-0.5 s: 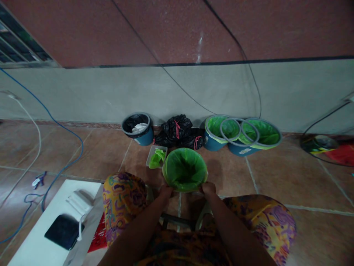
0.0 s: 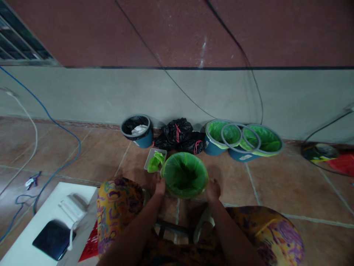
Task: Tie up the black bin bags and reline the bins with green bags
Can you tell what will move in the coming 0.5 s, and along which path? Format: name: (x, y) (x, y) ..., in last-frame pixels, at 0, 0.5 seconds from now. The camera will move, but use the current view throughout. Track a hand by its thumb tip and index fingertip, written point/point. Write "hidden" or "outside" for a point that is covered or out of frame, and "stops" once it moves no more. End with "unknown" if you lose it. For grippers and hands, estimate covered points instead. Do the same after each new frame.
right hand: (209, 181)/(212, 180) (205, 172)/(210, 170)

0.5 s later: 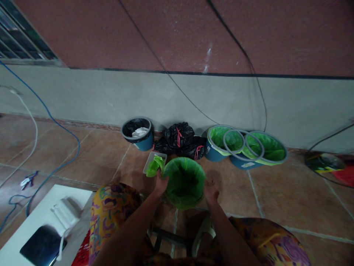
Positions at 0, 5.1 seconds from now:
grey plastic bin rim ring: (243, 146) (190, 181)
left hand: (167, 177)/(161, 168) (166, 177)/(168, 178)

